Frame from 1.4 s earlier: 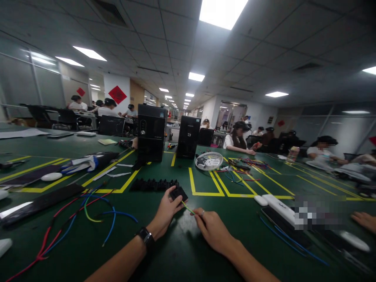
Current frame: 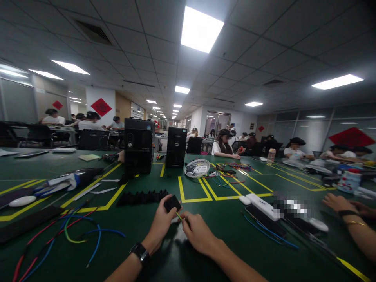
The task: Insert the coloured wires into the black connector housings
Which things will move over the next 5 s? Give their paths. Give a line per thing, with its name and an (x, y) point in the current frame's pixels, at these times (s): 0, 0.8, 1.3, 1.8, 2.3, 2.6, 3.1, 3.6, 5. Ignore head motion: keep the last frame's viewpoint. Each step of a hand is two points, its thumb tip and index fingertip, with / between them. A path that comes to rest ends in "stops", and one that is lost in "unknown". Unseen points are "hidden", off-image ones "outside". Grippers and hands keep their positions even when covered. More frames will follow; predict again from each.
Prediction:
left hand: (178, 205)/(172, 196) (171, 190)/(177, 192) (169, 196)/(174, 194) (171, 195)/(175, 193) (168, 194)/(171, 192) (166, 195)/(168, 192) (165, 195)/(166, 192) (169, 193)/(171, 191) (170, 193)/(169, 193)
right hand: (183, 220)/(178, 222) (181, 217)/(176, 227) (181, 218)/(178, 227) (180, 221)/(179, 228) (178, 224)/(176, 233) (178, 223)/(176, 233) (176, 224)/(175, 235) (182, 217)/(179, 230) (178, 222)/(176, 234)

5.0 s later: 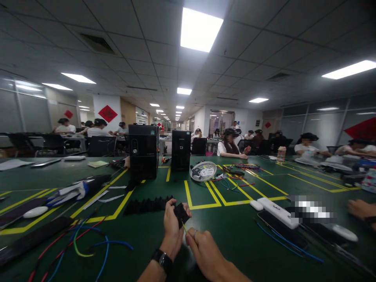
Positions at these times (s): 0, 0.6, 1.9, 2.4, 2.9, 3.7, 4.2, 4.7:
black connector housing: (181, 215) (179, 213) (189, 225) (190, 204) (182, 200) hidden hidden hidden
green-yellow wire: (185, 229) (182, 228) (196, 215) (191, 201) (182, 192) (237, 193) (155, 206) hidden
row of black connector housings: (147, 205) (147, 205) (147, 205) (150, 205) (160, 203) (221, 200) stops
bunch of coloured wires: (74, 246) (74, 246) (74, 246) (74, 246) (74, 246) (74, 246) (77, 254) (103, 263)
left hand: (176, 201)/(176, 201) (176, 202)/(175, 200) (181, 206)/(186, 210) (164, 194)/(163, 190) unknown
right hand: (187, 234)/(185, 246) (183, 235)/(182, 248) (191, 232)/(192, 217) (189, 211)/(190, 201) (183, 203)/(180, 193) (242, 193)/(239, 196) (161, 214)/(159, 207) (103, 234)/(110, 231)

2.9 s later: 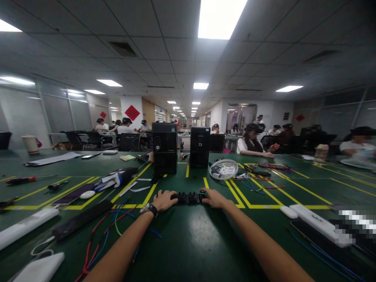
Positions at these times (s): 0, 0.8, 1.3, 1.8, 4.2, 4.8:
green-yellow wire: (203, 190) (266, 198) (178, 201) hidden hidden hidden
row of black connector housings: (182, 199) (246, 203) stops
bunch of coloured wires: (110, 227) (110, 227) (118, 237) (136, 248) hidden (134, 234)
blue wire: (324, 258) (324, 258) (324, 258) (324, 258) (324, 258) (354, 280)
right hand: (204, 201)/(200, 190) (272, 198)/(267, 200) (184, 210)/(181, 202) (137, 221)/(141, 219) unknown

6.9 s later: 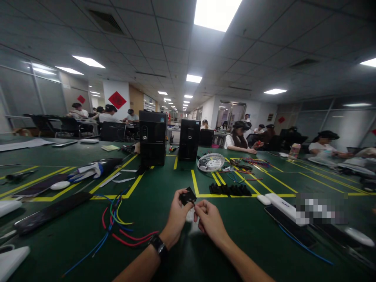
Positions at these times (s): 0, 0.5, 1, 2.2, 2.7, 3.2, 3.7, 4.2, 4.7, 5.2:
black connector housing: (187, 197) (188, 197) (188, 199) (205, 220) (206, 221) (208, 224) (202, 216) (194, 207) (201, 213) (200, 214)
blue wire: (194, 206) (195, 206) (196, 207) (224, 273) (218, 262) (218, 263) (221, 259) (214, 246) (217, 261) (218, 260)
left hand: (191, 203)/(188, 192) (194, 202)/(188, 189) (195, 203)/(186, 189) (213, 224)/(202, 199) (213, 226)/(199, 199) (215, 229)/(202, 201) (208, 221)/(197, 200) (201, 208)/(191, 192) (208, 217)/(201, 198) (207, 217)/(198, 198)
right hand: (195, 204)/(197, 209) (195, 207)/(196, 211) (194, 208)/(196, 212) (275, 218)/(277, 213) (275, 216)/(275, 217) (274, 216)/(275, 218) (272, 212)/(272, 207) (215, 198)/(212, 198) (275, 217)/(275, 211) (277, 219)/(274, 214)

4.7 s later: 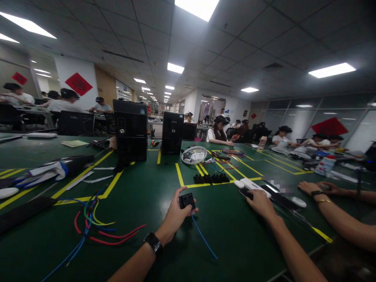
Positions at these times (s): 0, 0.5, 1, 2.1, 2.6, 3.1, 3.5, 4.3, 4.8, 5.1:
black connector housing: (187, 201) (186, 202) (187, 202) (177, 189) (169, 192) (165, 193) (157, 184) (134, 172) (139, 176) (142, 178)
blue wire: (203, 238) (204, 237) (204, 238) (198, 219) (172, 202) (173, 201) (169, 206) (123, 229) stops
left hand: (194, 203)/(187, 188) (193, 204)/(184, 188) (193, 204)/(185, 187) (183, 191)/(177, 180) (165, 179)/(171, 182) (162, 179)/(167, 177) (155, 174)/(156, 170) (137, 157)/(140, 163) (143, 168)/(143, 170) (164, 163)/(165, 160)
right hand: (247, 195)/(247, 191) (248, 197)/(246, 193) (249, 197)/(247, 192) (189, 192)/(188, 206) (174, 203)/(172, 214) (174, 200)/(172, 212) (175, 204)/(174, 218) (144, 215)/(145, 186) (141, 236)/(132, 228) (133, 258)/(128, 224)

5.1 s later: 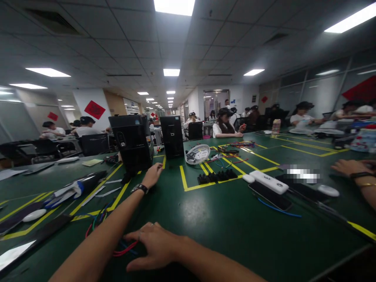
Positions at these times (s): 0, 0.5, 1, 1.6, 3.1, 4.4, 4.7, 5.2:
black connector housing: hidden (206, 179) (206, 212) (145, 234) (166, 204) (163, 206) (164, 208) (165, 210)
blue wire: (278, 210) hidden hidden hidden (173, 210) (169, 218) (170, 217) (172, 216)
left hand: (163, 170)/(164, 167) (208, 183)/(206, 179) (210, 215)/(207, 203) (148, 239)/(150, 219) (174, 211)/(165, 195) (170, 209)/(165, 195) (171, 209)/(167, 197) (171, 211)/(174, 200)
right hand: (128, 272)/(124, 237) (254, 195)/(250, 190) (259, 195)/(259, 193) (256, 202)/(253, 199) (177, 210)/(178, 219) (173, 217)/(169, 222) (171, 218)/(170, 230) (173, 217)/(173, 231)

